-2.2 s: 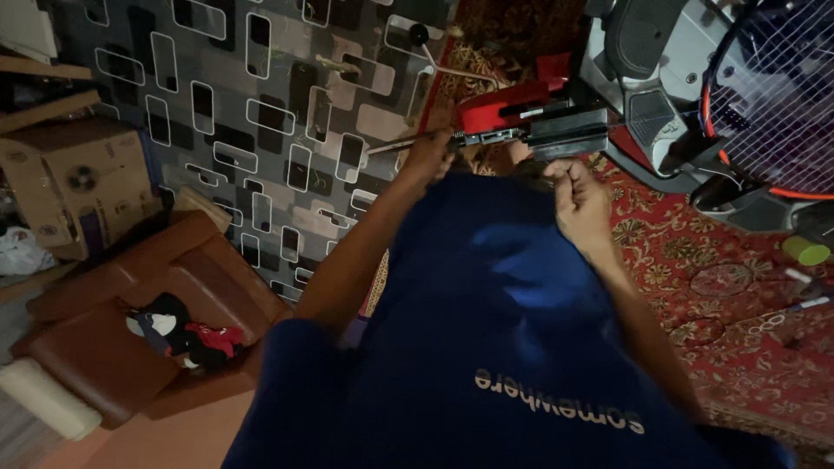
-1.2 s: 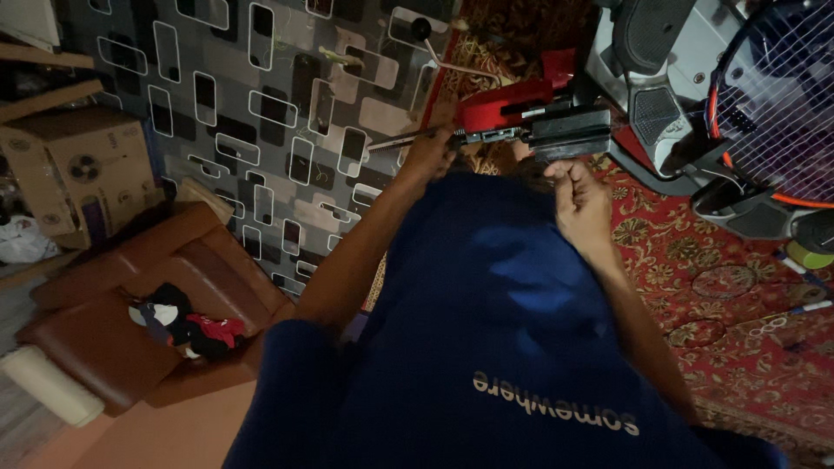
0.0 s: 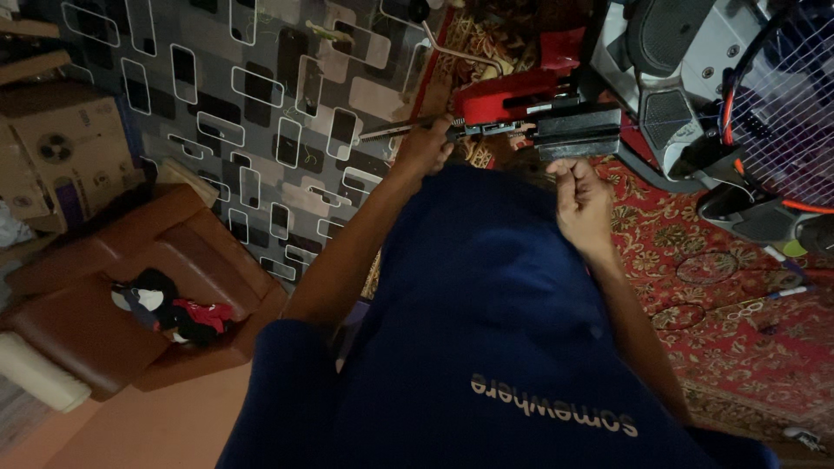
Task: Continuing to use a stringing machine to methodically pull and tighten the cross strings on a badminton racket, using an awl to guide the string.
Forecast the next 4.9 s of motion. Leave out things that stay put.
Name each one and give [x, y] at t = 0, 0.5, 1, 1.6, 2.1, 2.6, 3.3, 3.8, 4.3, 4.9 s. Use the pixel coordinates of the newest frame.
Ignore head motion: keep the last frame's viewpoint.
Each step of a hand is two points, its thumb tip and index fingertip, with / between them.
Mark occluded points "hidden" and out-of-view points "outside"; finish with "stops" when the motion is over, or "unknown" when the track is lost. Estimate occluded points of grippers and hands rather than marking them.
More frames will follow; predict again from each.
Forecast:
red and black crank tension head: [528, 113] [529, 107] [552, 118] [560, 123] [557, 127] [558, 129] [582, 169] [575, 139] [556, 127] [543, 126]
left hand: [436, 116]/[451, 147] [452, 118]/[447, 131] [518, 155]/[522, 148] [472, 138]/[482, 145] [476, 139]/[479, 142] [477, 140]/[478, 144] [637, 136]/[648, 105] [519, 154]/[512, 154] [480, 140]/[472, 144] [452, 145]/[447, 146]
right hand: [565, 175]/[550, 179] [567, 182]/[550, 180] [514, 188]/[505, 185] [506, 145]/[630, 130] [505, 146]/[610, 139] [498, 148]/[633, 138] [504, 142]/[595, 135] [497, 146]/[614, 136] [500, 141]/[620, 140] [511, 141]/[616, 139]

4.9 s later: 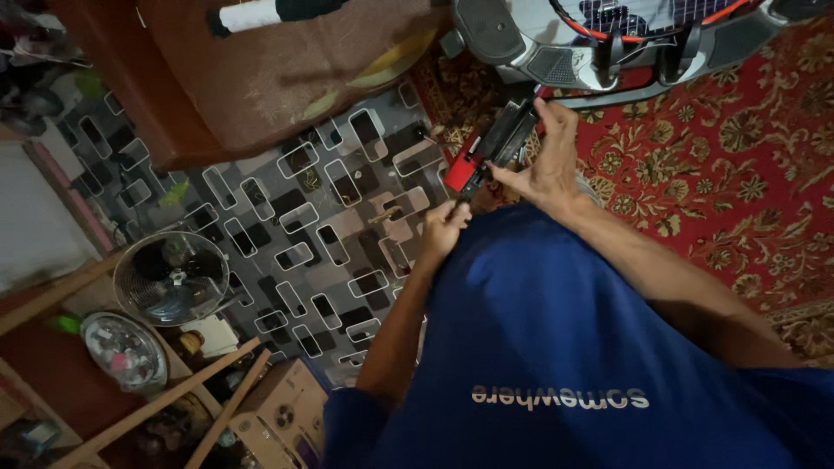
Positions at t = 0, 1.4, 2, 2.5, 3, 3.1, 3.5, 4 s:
orange and black badminton racket: [639, 13] [639, 13] [639, 13] [639, 13] [639, 13] [639, 13] outside outside
grey stringing machine turntable: [625, 36] [625, 36] [625, 36] [625, 36] [625, 36] [625, 36] outside outside
red and black crank tension head: [495, 143] [498, 190] [467, 189] [469, 192] [509, 164] stops
left hand: [472, 206]/[471, 210] [371, 193]/[368, 187] [399, 155]/[405, 166] [410, 133]/[420, 145] [397, 111]/[401, 116] [399, 92]/[391, 82] outside outside
right hand: [489, 168]/[539, 105] [558, 159]/[564, 130] [639, 123]/[688, 88] [703, 75]/[740, 50] [748, 15]/[743, 11] [752, 10]/[745, 5] [744, 14]/[737, 18] [742, 14]/[736, 14]

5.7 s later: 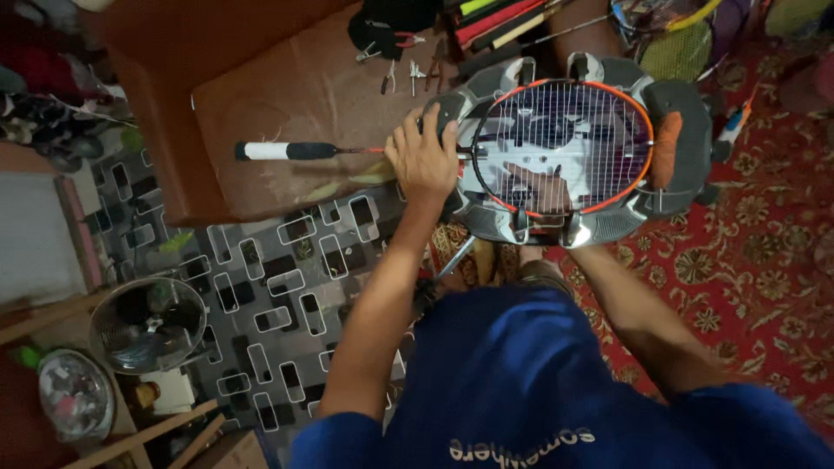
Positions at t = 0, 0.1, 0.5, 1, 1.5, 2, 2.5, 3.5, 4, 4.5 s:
right hand: [522, 203]/[505, 166] [520, 197]/[507, 160] [527, 191]/[517, 158] [513, 190]/[513, 156] [509, 207]/[512, 198] [509, 207]/[517, 182] [513, 191]/[517, 164] [514, 192]/[523, 163] [613, 170]/[583, 157] [550, 205]/[555, 189]

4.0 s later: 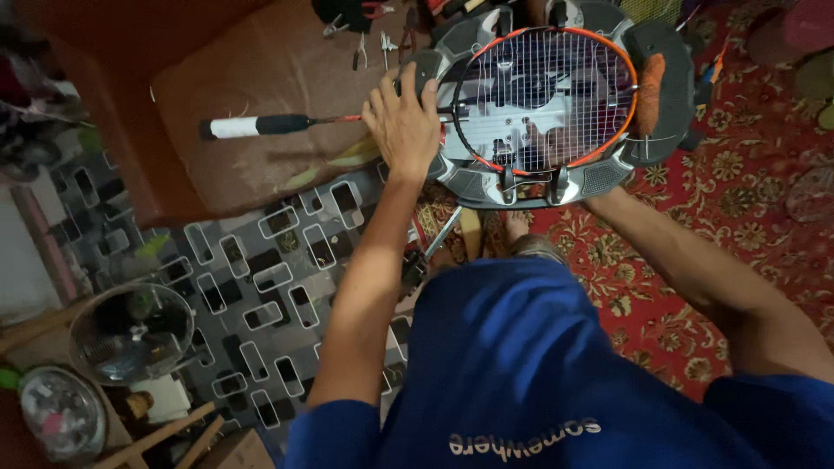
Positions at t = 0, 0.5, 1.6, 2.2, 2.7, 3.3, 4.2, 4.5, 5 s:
grey stringing machine turntable: [547, 108] [543, 111] [536, 118] [536, 118] [536, 118] [527, 133] [540, 128] [533, 122] [533, 122]
red and black crank tension head: [412, 271] [412, 271] [413, 266] [398, 287] stops
left hand: [432, 88]/[415, 70] [437, 97]/[412, 76] [395, 275]/[402, 261] [374, 301]/[378, 270] [394, 362]/[378, 336] [397, 400]/[393, 376] [447, 308]/[438, 285] [490, 211]/[484, 207] [455, 278]/[461, 276]
right hand: [594, 126]/[564, 115] [534, 167]/[538, 150] [460, 204]/[456, 193] [515, 252]/[512, 244] [540, 289]/[534, 285] [526, 361]/[527, 354] [587, 334]/[618, 307] [612, 296]/[633, 263] [490, 226]/[485, 213]

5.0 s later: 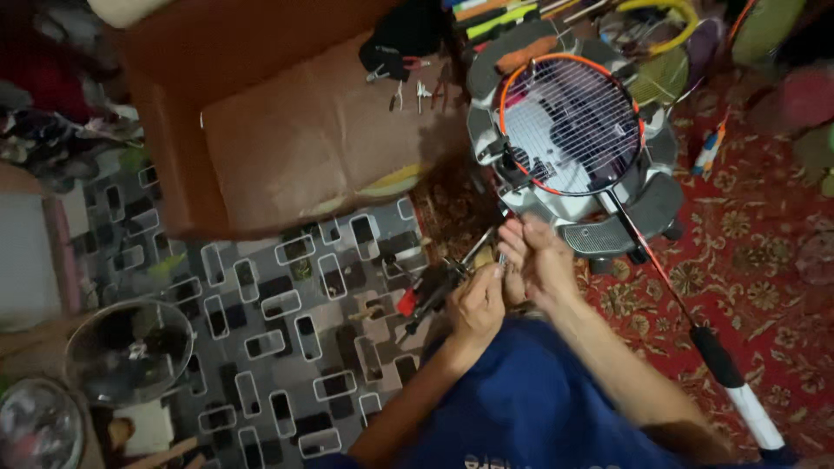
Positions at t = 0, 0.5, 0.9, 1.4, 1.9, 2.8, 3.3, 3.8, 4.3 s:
orange and black badminton racket: [575, 132] [575, 132] [575, 132] [575, 132] [575, 132] [567, 129] [561, 129] [547, 133] [576, 136]
grey stringing machine turntable: [575, 141] [575, 141] [575, 141] [575, 141] [575, 141] [565, 140] [560, 140] [547, 142] [575, 145]
red and black crank tension head: [429, 289] [430, 285] [442, 278] [470, 247] [465, 253] [442, 282] [443, 286] [442, 286] [436, 297]
left hand: [500, 272]/[505, 272] [405, 290]/[421, 268] [421, 278]/[437, 263] [448, 251]/[468, 230] [433, 226]/[416, 238] [372, 262]/[378, 269] [385, 252]/[396, 258] [400, 246]/[396, 259] [417, 202]/[419, 216]
right hand: [529, 234]/[523, 223] [487, 276]/[479, 275] [488, 300]/[488, 300] [455, 294]/[460, 292] [493, 292]/[498, 288] [551, 258]/[582, 228] [554, 259]/[586, 227] [560, 262]/[590, 228] [624, 229]/[620, 229]

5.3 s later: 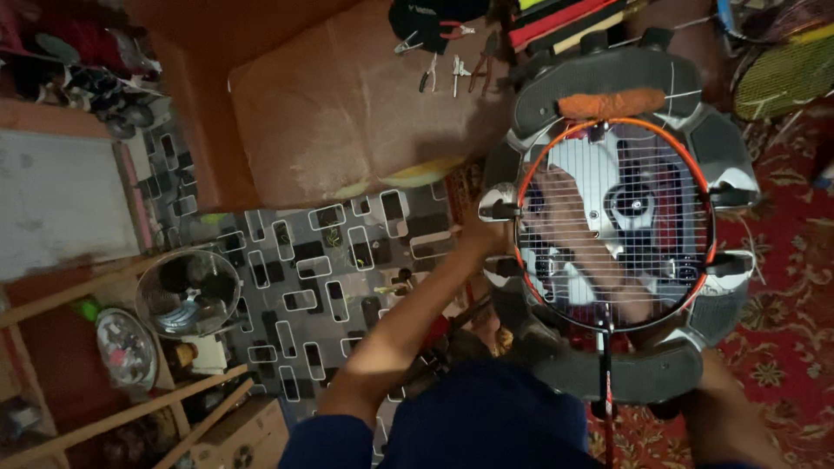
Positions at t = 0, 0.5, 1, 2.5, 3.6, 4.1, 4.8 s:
left hand: [528, 225]/[528, 207] [541, 231]/[555, 222] [515, 285]/[532, 255] [534, 243]/[534, 238] [535, 238]/[532, 255] [532, 209]/[523, 215] [548, 232]/[540, 222]
right hand: [677, 352]/[677, 360] [671, 357]/[673, 369] [606, 281]/[599, 268] [577, 248]/[555, 243] [587, 259]/[556, 256] [592, 275]/[594, 259] [649, 268]/[682, 262]

